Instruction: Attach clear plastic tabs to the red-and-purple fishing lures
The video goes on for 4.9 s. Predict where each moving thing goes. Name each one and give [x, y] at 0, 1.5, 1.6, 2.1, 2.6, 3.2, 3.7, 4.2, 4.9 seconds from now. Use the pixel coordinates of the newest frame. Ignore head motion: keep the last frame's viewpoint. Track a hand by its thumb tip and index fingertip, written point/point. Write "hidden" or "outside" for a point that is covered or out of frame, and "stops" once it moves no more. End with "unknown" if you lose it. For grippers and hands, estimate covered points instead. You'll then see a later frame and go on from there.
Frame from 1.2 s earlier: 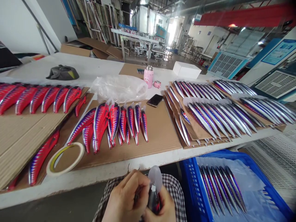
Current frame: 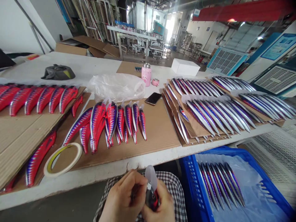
red-and-purple fishing lure with clear tab: [152, 197] [156, 197] [156, 196] [155, 196] [154, 196] [154, 189] [152, 189] [151, 189] [152, 187]
left hand: [141, 185]/[144, 190] [145, 185]/[149, 190] [145, 184]/[149, 190] [147, 184]/[150, 188] [146, 181]/[149, 188] [146, 175]/[149, 177] [137, 177]/[143, 174] [144, 177]/[141, 176] [142, 177]/[145, 173]
right hand: [141, 202]/[145, 181] [141, 199]/[144, 185] [141, 200]/[145, 184] [145, 198]/[146, 179] [144, 200]/[145, 179] [146, 198]/[148, 174] [147, 199]/[146, 173] [146, 204]/[147, 173] [148, 195]/[152, 172]

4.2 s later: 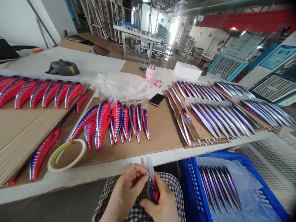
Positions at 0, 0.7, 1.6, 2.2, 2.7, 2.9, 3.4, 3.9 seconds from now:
left hand: [148, 176]/[145, 176] [146, 176]/[148, 172] [145, 178]/[148, 176] [146, 178]/[148, 186] [146, 179]/[145, 185] [146, 179]/[145, 187] [145, 180]/[144, 186] [146, 181]/[141, 191]
right hand: [148, 203]/[150, 173] [149, 195]/[154, 172] [148, 201]/[151, 173] [146, 197]/[152, 173] [147, 196]/[152, 173] [147, 195]/[152, 173] [147, 196]/[151, 174] [150, 200]/[150, 175]

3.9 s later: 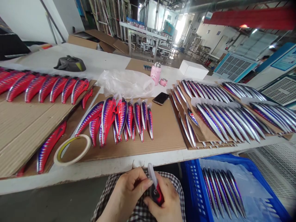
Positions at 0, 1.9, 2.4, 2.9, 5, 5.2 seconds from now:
red-and-purple fishing lure with clear tab: [156, 193] [227, 188] hidden hidden [248, 194] [248, 194]
right hand: [151, 199]/[152, 174] [236, 171]/[237, 170] unknown

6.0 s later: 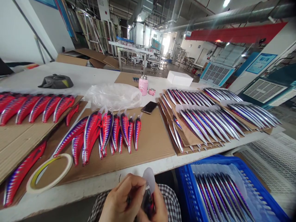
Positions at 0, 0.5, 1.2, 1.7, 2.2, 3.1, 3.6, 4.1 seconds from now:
left hand: [141, 188]/[143, 190] [141, 182]/[142, 183] [137, 185]/[140, 182] [138, 185]/[137, 183] [136, 184]/[136, 182] [135, 190]/[135, 189] [135, 190]/[136, 187] [135, 186]/[138, 192]
right hand: [140, 204]/[148, 182] [144, 205]/[150, 180] [146, 209]/[150, 179] [146, 208]/[150, 179] [144, 207]/[148, 180] [146, 216]/[145, 184] outside/[141, 183] [145, 216]/[145, 182]

